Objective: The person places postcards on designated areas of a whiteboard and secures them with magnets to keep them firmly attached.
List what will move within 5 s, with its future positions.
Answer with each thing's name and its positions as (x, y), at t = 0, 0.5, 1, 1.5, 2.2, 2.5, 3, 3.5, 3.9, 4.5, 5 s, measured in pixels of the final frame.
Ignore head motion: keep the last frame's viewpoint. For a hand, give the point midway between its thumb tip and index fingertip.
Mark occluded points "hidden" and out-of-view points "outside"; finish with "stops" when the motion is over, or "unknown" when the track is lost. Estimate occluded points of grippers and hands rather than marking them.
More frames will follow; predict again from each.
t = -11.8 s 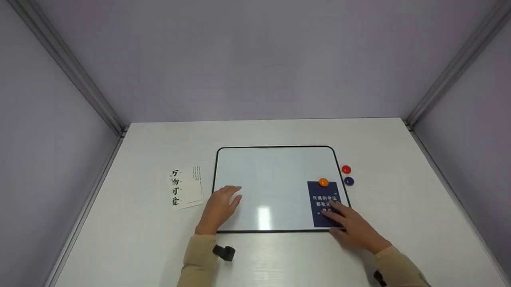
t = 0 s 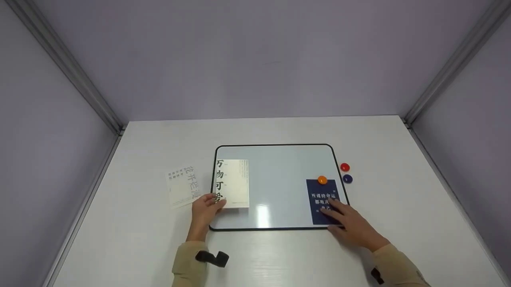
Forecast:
white postcard with bold black calligraphy: (232, 183) (238, 185) (242, 186) (249, 190) (259, 195) (266, 196) (271, 198) (276, 199) (279, 200) (282, 199) (284, 201)
left hand: (223, 196) (228, 197) (233, 199) (239, 203) (250, 206) (256, 207) (261, 209) (266, 210) (270, 211) (271, 211) (275, 213)

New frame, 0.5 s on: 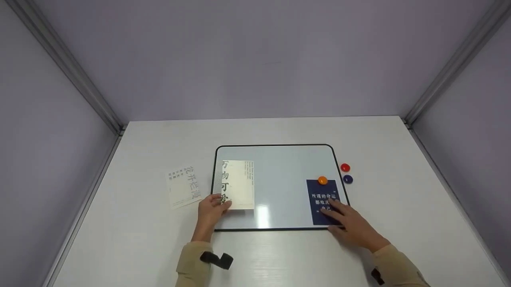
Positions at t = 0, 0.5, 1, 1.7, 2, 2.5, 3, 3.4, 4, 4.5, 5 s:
white postcard with bold black calligraphy: (238, 185) (242, 186) (249, 191) (259, 195) (266, 196) (271, 198) (276, 200) (279, 200) (282, 199) (284, 202) (286, 202)
left hand: (228, 198) (234, 199) (239, 203) (250, 206) (256, 208) (261, 209) (266, 211) (270, 211) (271, 212) (275, 214) (277, 214)

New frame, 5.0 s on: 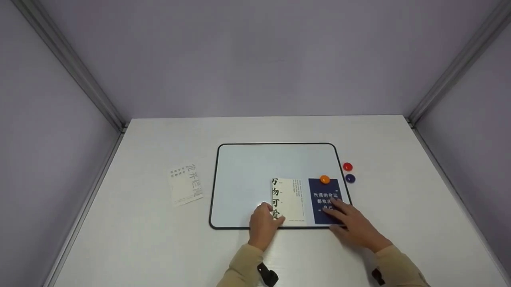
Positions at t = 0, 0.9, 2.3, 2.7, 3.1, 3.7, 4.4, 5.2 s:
left hand: (279, 213) (277, 212) (283, 226) unknown
right hand: (326, 216) (327, 216) (345, 198) (350, 194) (351, 190) (355, 184) (353, 180) (353, 179)

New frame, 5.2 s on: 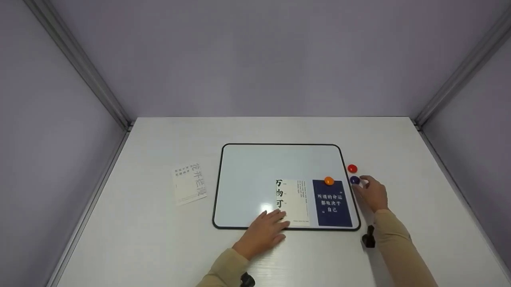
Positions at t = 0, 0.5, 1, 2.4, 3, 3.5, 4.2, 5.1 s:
round blue magnet: (354, 180) (355, 180) (355, 180) (350, 175) (343, 174) (337, 174) (329, 174) (317, 176)
right hand: (357, 181) (356, 179) (355, 180) (349, 175) (343, 175) (338, 174) (328, 174) (318, 176)

